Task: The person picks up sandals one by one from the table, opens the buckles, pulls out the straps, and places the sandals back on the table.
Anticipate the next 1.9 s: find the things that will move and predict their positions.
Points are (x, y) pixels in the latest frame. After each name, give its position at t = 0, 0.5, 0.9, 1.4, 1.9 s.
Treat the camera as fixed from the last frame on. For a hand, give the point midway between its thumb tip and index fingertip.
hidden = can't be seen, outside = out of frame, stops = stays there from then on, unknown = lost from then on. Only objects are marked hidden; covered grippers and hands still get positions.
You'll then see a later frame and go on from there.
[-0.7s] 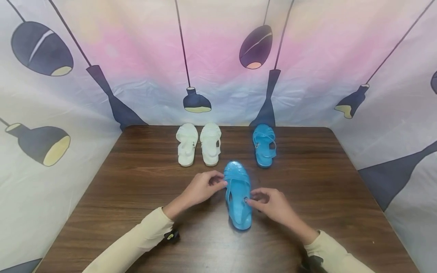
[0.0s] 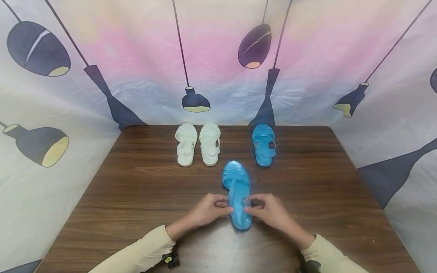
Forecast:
blue plastic sandal: (238, 195) (239, 188) (240, 165) (240, 149) (239, 143)
left hand: (228, 206) (229, 196) (230, 172) (231, 152) (229, 144)
right hand: (240, 205) (242, 196) (243, 173) (242, 152) (240, 144)

